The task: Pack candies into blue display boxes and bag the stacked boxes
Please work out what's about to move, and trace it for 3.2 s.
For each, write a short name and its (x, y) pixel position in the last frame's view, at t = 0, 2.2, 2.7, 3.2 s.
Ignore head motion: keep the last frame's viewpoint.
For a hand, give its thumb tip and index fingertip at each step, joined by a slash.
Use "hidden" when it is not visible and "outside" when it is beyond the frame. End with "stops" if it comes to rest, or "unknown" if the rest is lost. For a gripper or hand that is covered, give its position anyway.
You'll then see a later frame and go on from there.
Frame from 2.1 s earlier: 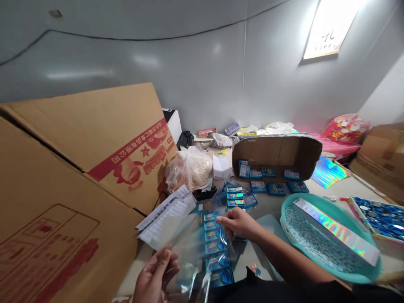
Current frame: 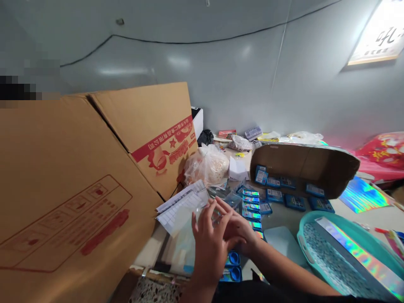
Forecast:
clear plastic bag: (213, 210) (234, 234) (204, 249) (218, 260)
left hand: (231, 230)/(229, 212) (204, 229)/(202, 231) unknown
right hand: (224, 215)/(216, 201) (187, 195)/(188, 192) (233, 263)/(217, 259) (272, 239)/(247, 229)

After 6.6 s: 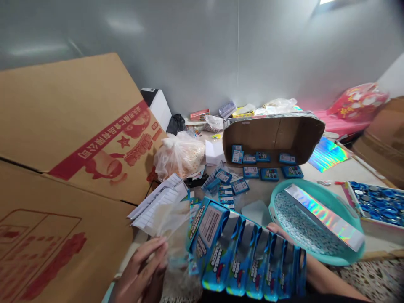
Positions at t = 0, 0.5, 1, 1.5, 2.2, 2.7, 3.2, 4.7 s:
clear plastic bag: (174, 248) (169, 231) (143, 234) (182, 187) (187, 172) (192, 158) (190, 175) (204, 170)
stack of blue candy display boxes: hidden (246, 251) (236, 259) (240, 260) (218, 248) (237, 276) (217, 256) (213, 260)
left hand: (158, 265)/(167, 247) (187, 245)/(194, 223) (179, 229)/(174, 240) (196, 238)/(205, 225) unknown

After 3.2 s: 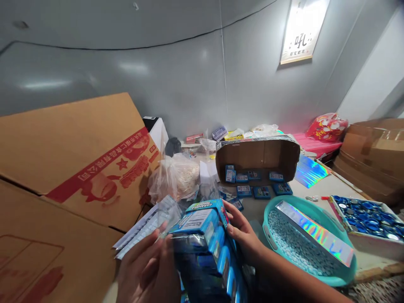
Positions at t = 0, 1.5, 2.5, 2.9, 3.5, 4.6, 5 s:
clear plastic bag: (186, 189) (198, 186) (188, 188) (172, 203) (170, 215) (171, 213) (175, 213)
stack of blue candy display boxes: (207, 252) (206, 263) (204, 264) (200, 279) (184, 276) (181, 273) (182, 273)
left hand: (173, 237)/(166, 240) (177, 232)/(181, 221) (148, 264)/(172, 230) (171, 241)/(181, 225) (169, 238)/(163, 232) (175, 226)/(174, 222) (172, 225)/(175, 225)
right hand: (229, 228)/(220, 201) (226, 234)/(219, 209) (226, 234)/(221, 204) (211, 237)/(201, 225) (192, 236)/(187, 225) (185, 218)/(183, 221) (184, 221)/(183, 221)

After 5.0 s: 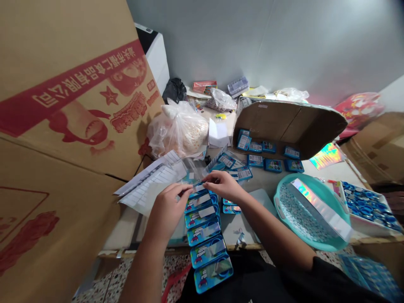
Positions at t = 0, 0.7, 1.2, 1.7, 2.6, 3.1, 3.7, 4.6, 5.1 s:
clear plastic bag: (193, 175) (189, 175) (194, 174) (195, 173) (193, 172) (191, 177) (195, 179) (194, 185) (204, 209)
stack of blue candy display boxes: (206, 238) (205, 235) (206, 234) (207, 235) (205, 235) (209, 234) (209, 226) stops
left hand: (191, 189)/(194, 189) (187, 200)/(184, 193) (191, 189)/(192, 187) (192, 198)/(194, 196) unknown
right hand: (204, 185)/(201, 185) (207, 187)/(201, 185) (209, 188)/(204, 189) (214, 186)/(211, 190) (211, 197)/(208, 189) (222, 220)/(216, 205) (214, 187)/(212, 185) (215, 202)/(211, 202) (236, 239)/(233, 244)

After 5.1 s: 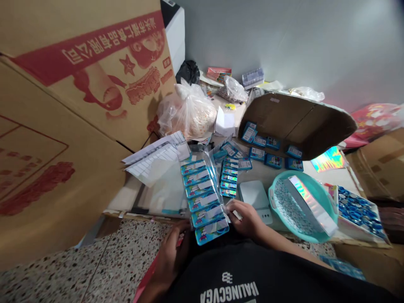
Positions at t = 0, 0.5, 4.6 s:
clear plastic bag: (202, 185) (203, 189) outside
stack of blue candy display boxes: (204, 202) (204, 197) outside
left hand: (189, 233)/(191, 226) (205, 232)/(201, 218) unknown
right hand: (227, 213)/(225, 216) (222, 226)/(218, 200) unknown

